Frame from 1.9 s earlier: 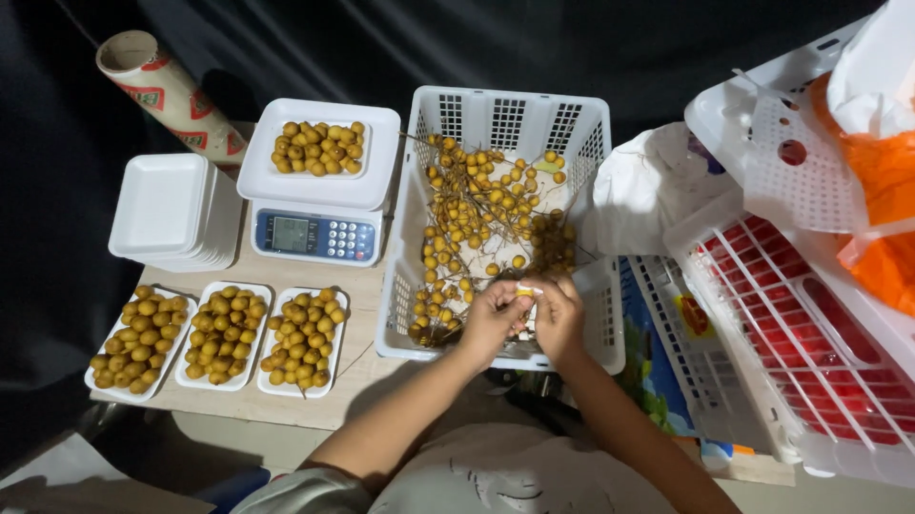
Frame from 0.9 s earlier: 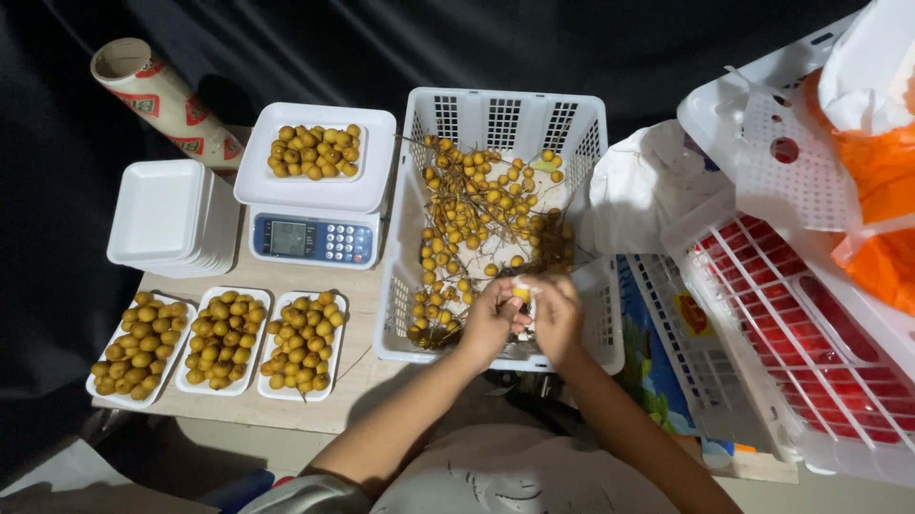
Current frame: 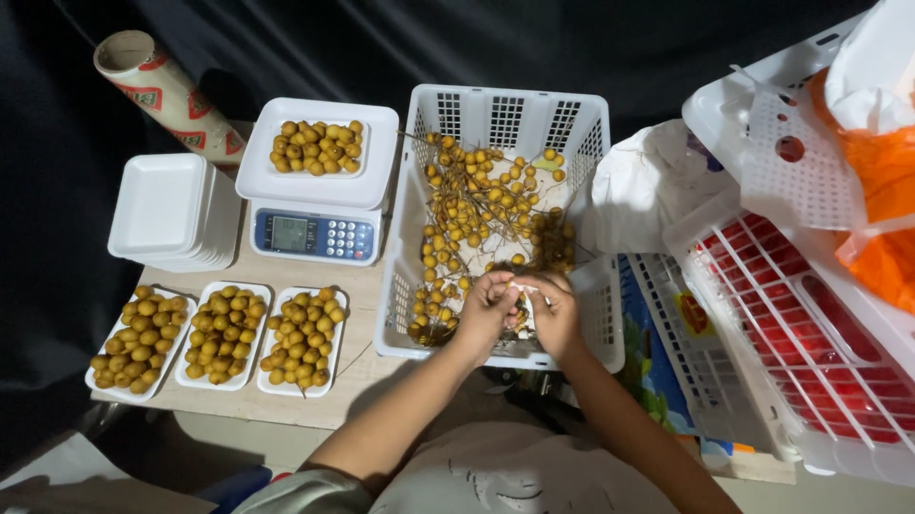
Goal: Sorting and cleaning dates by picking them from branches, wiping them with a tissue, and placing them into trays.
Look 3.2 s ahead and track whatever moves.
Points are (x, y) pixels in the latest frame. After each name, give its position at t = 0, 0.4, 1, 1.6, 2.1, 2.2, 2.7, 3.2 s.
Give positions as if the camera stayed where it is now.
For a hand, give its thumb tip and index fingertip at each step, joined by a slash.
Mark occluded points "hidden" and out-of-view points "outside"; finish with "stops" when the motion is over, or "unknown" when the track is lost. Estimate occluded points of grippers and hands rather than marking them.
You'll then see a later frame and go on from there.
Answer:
yellow date: (515, 288) (514, 284) (506, 279) (267, 198) (279, 157) (283, 159) (321, 187) (342, 188)
crumpled white tissue: (526, 307) (526, 307) (528, 310) (544, 318) (554, 323) (555, 322) (550, 317) (549, 316)
left hand: (515, 289)/(512, 277) (518, 290)/(518, 270) (504, 283)/(503, 270) (273, 202)/(259, 192) (301, 170)/(284, 157) (299, 169)/(287, 158) (303, 176)/(293, 167) (332, 181)/(319, 192)
right hand: (529, 286)/(516, 280) (530, 280)/(522, 271) (530, 282)/(530, 278) (535, 328)/(535, 318) (543, 334)/(542, 326) (541, 337)/(541, 332) (536, 336)/(537, 326) (537, 340)/(534, 328)

